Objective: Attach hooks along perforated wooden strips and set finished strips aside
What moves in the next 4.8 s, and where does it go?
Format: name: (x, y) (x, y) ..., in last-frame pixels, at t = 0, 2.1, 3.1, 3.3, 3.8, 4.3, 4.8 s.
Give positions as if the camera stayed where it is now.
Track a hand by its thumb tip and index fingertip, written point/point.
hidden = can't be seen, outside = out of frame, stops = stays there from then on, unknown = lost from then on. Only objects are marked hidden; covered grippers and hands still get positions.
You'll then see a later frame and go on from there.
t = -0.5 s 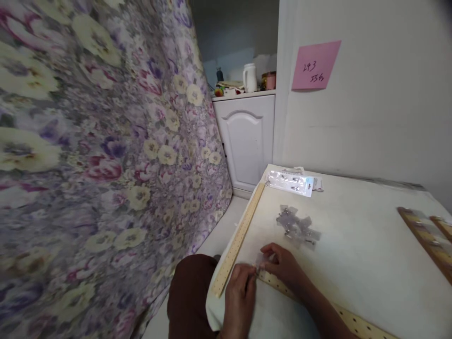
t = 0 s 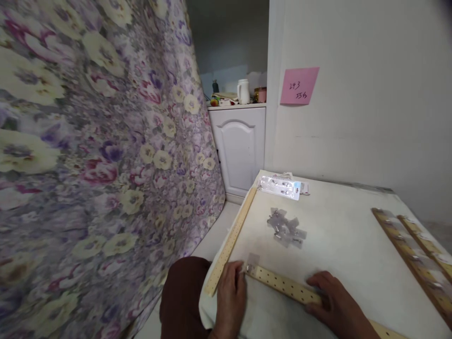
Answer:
perforated wooden strip: (311, 298) (276, 262) stops
clear adhesive hook: hidden (275, 234) (277, 237) (266, 246) (262, 254) (259, 258) (262, 255)
right hand: (312, 303)/(307, 285) (281, 233)/(279, 236) (284, 237)/(283, 242) (274, 245)/(276, 251) (264, 255)/(268, 259) (272, 248)/(272, 257) (271, 253)/(267, 250)

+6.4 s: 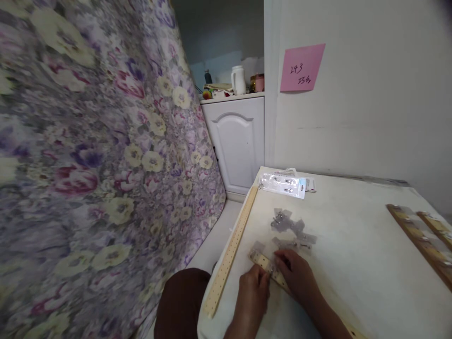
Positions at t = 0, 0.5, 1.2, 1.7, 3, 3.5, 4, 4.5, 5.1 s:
perforated wooden strip: (284, 283) (284, 283) (284, 283) (284, 283) (284, 283) (312, 317) (298, 308) (283, 298) (283, 298)
clear adhesive hook: (274, 267) (273, 267) (273, 268) (273, 266) (269, 250) stops
clear adhesive hook: hidden hidden hidden hidden (288, 246) (288, 246) (288, 246) (288, 241) (284, 273)
right hand: (279, 259)/(276, 257) (279, 261)/(276, 256) (278, 261)/(276, 257) (276, 265)/(276, 257) (301, 281)/(299, 272) (318, 314)/(315, 305) (305, 299)/(304, 293) (298, 241)/(293, 242) (296, 277)/(292, 278)

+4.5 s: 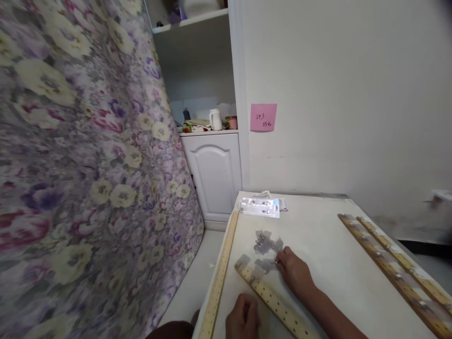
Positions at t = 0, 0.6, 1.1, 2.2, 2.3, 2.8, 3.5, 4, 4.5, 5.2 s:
perforated wooden strip: (278, 307) (278, 307) (278, 307) (278, 307) (278, 307) (278, 307) (278, 307) (285, 296) (293, 299) (292, 312)
clear adhesive hook: (274, 263) (274, 295) (268, 311) (275, 304) (276, 303) (273, 307) (272, 296) stops
left hand: (255, 300)/(254, 316) (259, 304)/(262, 321) (262, 305)/(259, 318) (268, 299)/(262, 306) (269, 300)/(263, 309) (270, 310)/(263, 315) (269, 312)/(265, 300) (270, 316)/(270, 301) (269, 308)/(270, 305) (269, 308)/(269, 306)
right hand: (282, 261)/(278, 264) (285, 297)/(281, 300) (279, 314)/(275, 319) (276, 294)/(275, 296) (278, 295)/(275, 293) (276, 293)/(274, 295) (277, 288)/(271, 284) stops

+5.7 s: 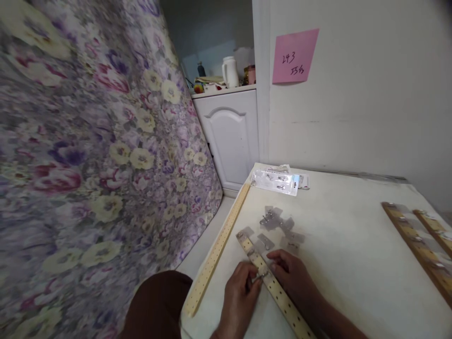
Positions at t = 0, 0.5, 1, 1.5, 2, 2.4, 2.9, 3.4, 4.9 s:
clear adhesive hook: (266, 242) (266, 242) (266, 242) (266, 242) (266, 242) (266, 242) (266, 242) (266, 242) (289, 298)
left hand: (259, 280)/(259, 282) (255, 275)/(257, 279) (255, 276)/(264, 273) (256, 275)/(264, 272) (256, 276)/(265, 274) (255, 277)/(265, 274) (256, 278)/(263, 279) (254, 274)/(259, 278) (275, 319)/(271, 307)
right hand: (274, 266)/(268, 259) (273, 265)/(268, 259) (275, 267)/(268, 259) (271, 266)/(269, 259) (269, 270)/(269, 260) (269, 269)/(269, 259) (278, 262)/(276, 255) (278, 257)/(271, 257) (294, 295)/(292, 292)

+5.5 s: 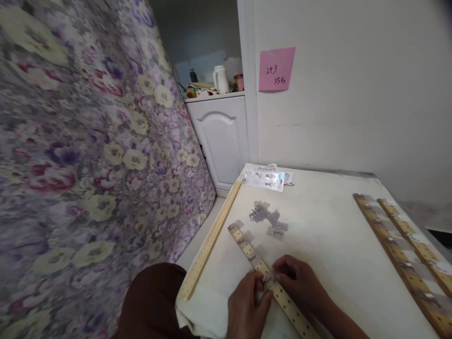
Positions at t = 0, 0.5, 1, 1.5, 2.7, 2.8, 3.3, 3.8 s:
clear adhesive hook: (270, 278) (270, 279) (270, 278) (270, 278) (269, 276) (269, 276) (268, 276) (259, 251)
left hand: (268, 295)/(266, 283) (265, 293)/(265, 284) (259, 288)/(265, 277) (259, 295)/(269, 278) stops
right hand: (280, 277)/(276, 272) (280, 274)/(277, 270) (280, 274)/(276, 270) (281, 274)/(276, 271) (275, 275)/(277, 269) (275, 275)/(277, 268) (275, 275)/(279, 270) (287, 277)/(289, 276)

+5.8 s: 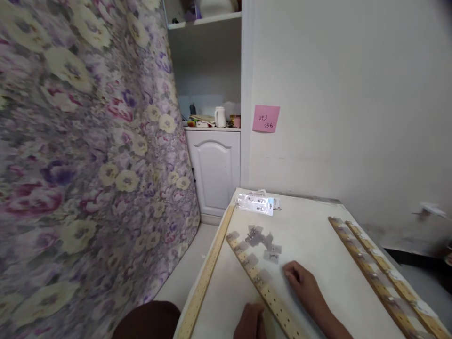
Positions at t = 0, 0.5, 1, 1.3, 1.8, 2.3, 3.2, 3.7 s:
clear adhesive hook: (272, 256) (274, 257) (282, 267) (271, 282) (271, 292) (274, 302) stops
right hand: (287, 272)/(286, 276) (280, 258)/(279, 260) (290, 270)/(290, 273) (283, 281)/(285, 283) (288, 291)/(278, 287) (288, 277)/(283, 269) (285, 295)/(280, 291) (282, 293)/(278, 289)

